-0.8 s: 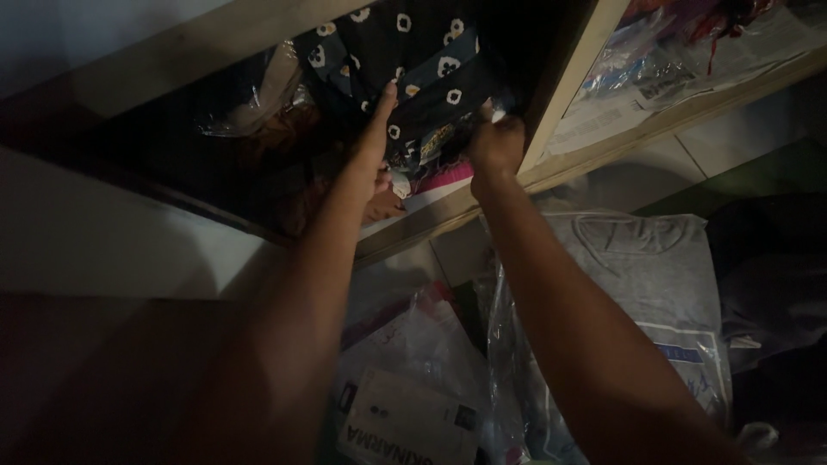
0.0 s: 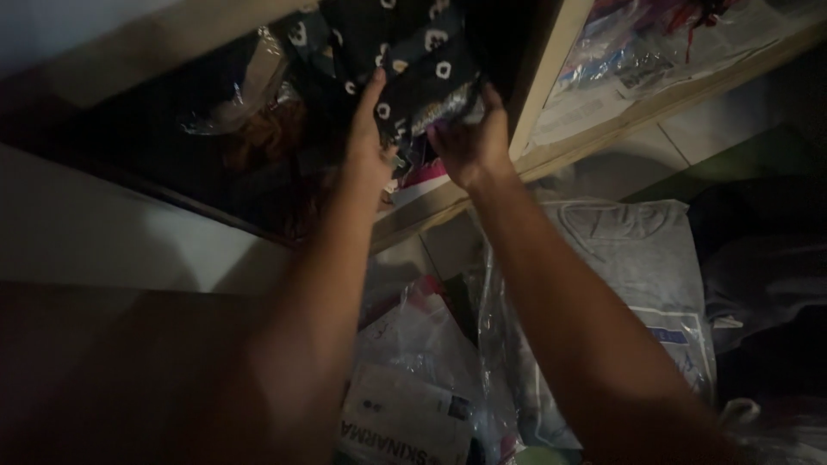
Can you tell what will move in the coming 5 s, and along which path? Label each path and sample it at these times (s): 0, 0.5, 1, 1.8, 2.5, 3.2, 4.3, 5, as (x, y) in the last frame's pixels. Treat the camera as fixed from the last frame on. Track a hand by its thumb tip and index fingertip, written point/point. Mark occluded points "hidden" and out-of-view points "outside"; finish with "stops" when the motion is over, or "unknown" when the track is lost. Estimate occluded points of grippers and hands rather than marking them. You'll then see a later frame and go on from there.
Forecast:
stack of folded clothes with dark floral top: (403, 65) (401, 60) (403, 66) (384, 71) (419, 107) (424, 144) (408, 185) (424, 188)
left hand: (378, 78)/(391, 90) (370, 67)/(371, 82) (377, 72)/(375, 93) (373, 75)/(368, 102) (368, 78)/(360, 114) (374, 135)/(373, 165) (376, 145)/(283, 136) (458, 156)/(438, 109)
right hand: (485, 89)/(449, 99) (463, 142)/(478, 151) (468, 112)/(479, 107) (410, 59)/(393, 72) (440, 146)/(430, 141) (548, 158)/(488, 168) (456, 165)/(453, 180) (453, 186)/(465, 183)

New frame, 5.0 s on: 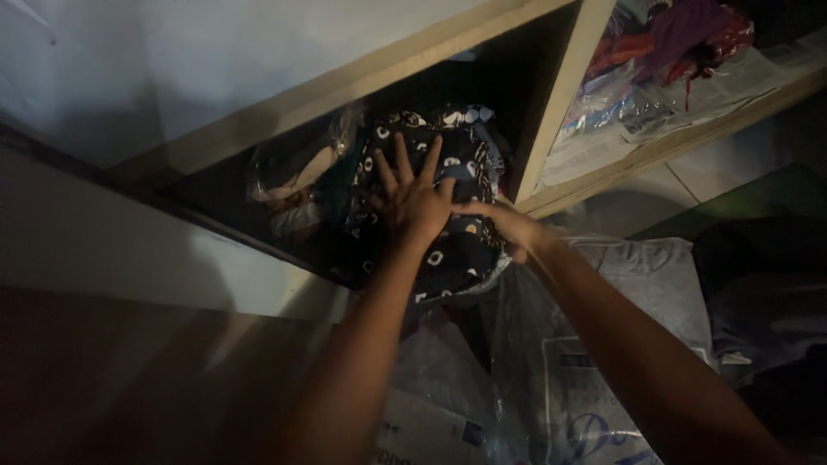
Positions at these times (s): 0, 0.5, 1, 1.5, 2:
stack of folded clothes with dark floral top: (429, 213) (438, 225) (481, 333) outside outside
left hand: (459, 181)/(437, 138) (372, 197)/(386, 191) (423, 327)/(450, 328) (479, 411)/(502, 404) outside
right hand: (456, 210)/(470, 204) (478, 206)/(474, 216) (535, 317)/(520, 323) outside outside

